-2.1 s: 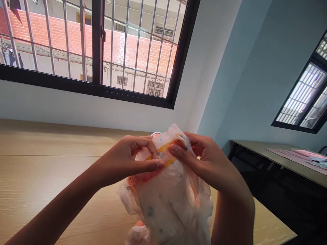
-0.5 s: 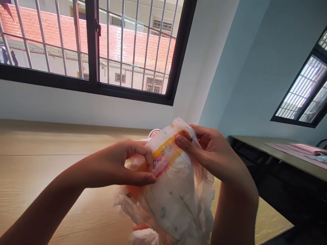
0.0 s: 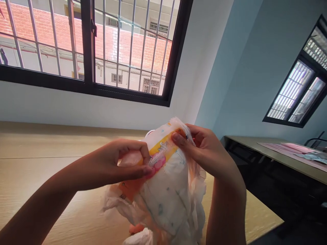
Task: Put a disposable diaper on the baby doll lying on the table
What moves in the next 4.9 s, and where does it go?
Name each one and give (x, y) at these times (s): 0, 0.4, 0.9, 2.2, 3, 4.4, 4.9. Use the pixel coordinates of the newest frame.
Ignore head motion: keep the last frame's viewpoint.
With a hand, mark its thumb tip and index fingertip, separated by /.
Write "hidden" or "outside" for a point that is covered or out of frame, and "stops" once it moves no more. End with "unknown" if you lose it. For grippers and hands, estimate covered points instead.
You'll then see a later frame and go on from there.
white disposable diaper with yellow printed band: (165, 185) (165, 185) (164, 189) (157, 188) (167, 182) (173, 180) (186, 180)
left hand: (152, 173)/(142, 173) (154, 168)/(148, 166) (160, 161)/(152, 164) (160, 159)/(157, 153) (156, 159)/(158, 145) (145, 165)/(156, 145) (144, 160)/(151, 143)
right hand: (173, 138)/(171, 142) (172, 139)/(175, 144) (164, 144)/(169, 151) (160, 147)/(168, 151) (177, 134)/(176, 140) (186, 132)/(183, 136) (202, 128)/(199, 130)

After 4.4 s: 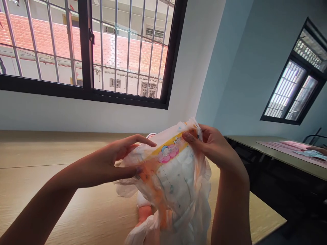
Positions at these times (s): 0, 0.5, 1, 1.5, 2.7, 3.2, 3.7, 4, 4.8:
white disposable diaper with yellow printed band: (174, 182) (186, 182) (191, 179) (192, 170) (186, 164) (189, 163) stops
left hand: (146, 169)/(155, 149) (144, 164)/(151, 146) (143, 162)/(150, 148) (144, 162)/(151, 151) (150, 162)/(152, 154) (146, 164)/(152, 153) (145, 164)/(151, 153) (145, 164)/(151, 155) (143, 186)/(162, 174)
right hand: (184, 135)/(182, 138) (200, 130)/(197, 132) (206, 127)/(204, 131) (207, 125)/(204, 129) (199, 124)/(198, 129) (200, 123)/(199, 129) (203, 122)/(202, 127) (205, 123)/(204, 126) (201, 122)/(200, 127)

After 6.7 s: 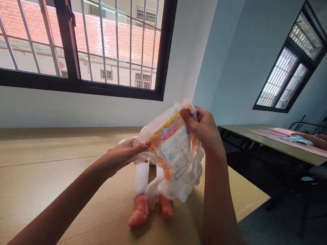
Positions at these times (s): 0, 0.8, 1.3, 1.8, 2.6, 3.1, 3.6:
white disposable diaper with yellow printed band: (174, 150) (177, 150) (181, 148) (184, 162) (188, 175) (186, 163) (178, 164)
baby doll in white outfit: (143, 170) (143, 170) (143, 170) (143, 170) (143, 170) (143, 170) (142, 120)
left hand: (153, 144)/(158, 147) (153, 160)/(154, 151) (149, 157)/(150, 151) (142, 143)/(141, 145) (139, 195)/(163, 188) unknown
right hand: (182, 110)/(180, 116) (190, 109)/(188, 115) (197, 108)/(196, 113) unknown

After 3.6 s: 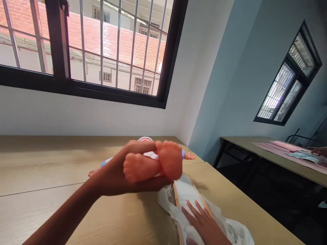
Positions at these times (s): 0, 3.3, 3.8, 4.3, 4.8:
white disposable diaper with yellow printed band: (193, 208) (157, 221) stops
baby doll in white outfit: (151, 158) (156, 176) stops
left hand: (166, 180)/(171, 165) (166, 225)/(171, 207) (146, 172)/(146, 180) (147, 177)/(148, 184) (149, 174)/(147, 182)
right hand: (187, 242)/(180, 211) (173, 182)/(172, 183) (166, 193)/(162, 177) (170, 190)/(163, 184) (169, 190)/(161, 177)

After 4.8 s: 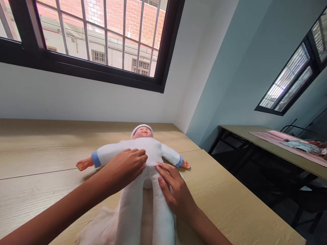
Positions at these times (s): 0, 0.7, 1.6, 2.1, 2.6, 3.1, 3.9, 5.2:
left hand: (141, 163)/(138, 171) (142, 164)/(140, 169) (142, 163)/(141, 170) (134, 165)/(141, 170) (139, 165)/(142, 168) (157, 183)/(157, 154) (154, 184)/(163, 179) (145, 155)/(136, 153)
right hand: (161, 180)/(154, 166) (160, 182)/(150, 168) (161, 180)/(154, 171) (162, 180)/(156, 168) (162, 181)/(154, 176) (162, 180)/(161, 173) (163, 174)/(163, 166) (163, 172)/(165, 159)

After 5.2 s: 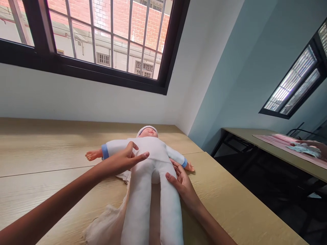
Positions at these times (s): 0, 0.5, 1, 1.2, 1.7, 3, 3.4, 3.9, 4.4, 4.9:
left hand: (149, 156)/(140, 154) (155, 173)/(140, 151) (154, 175)/(141, 149) (154, 175)/(141, 149) (153, 175)/(141, 149) (153, 173)/(142, 151) (154, 173)/(141, 149) (152, 174)/(141, 150) stops

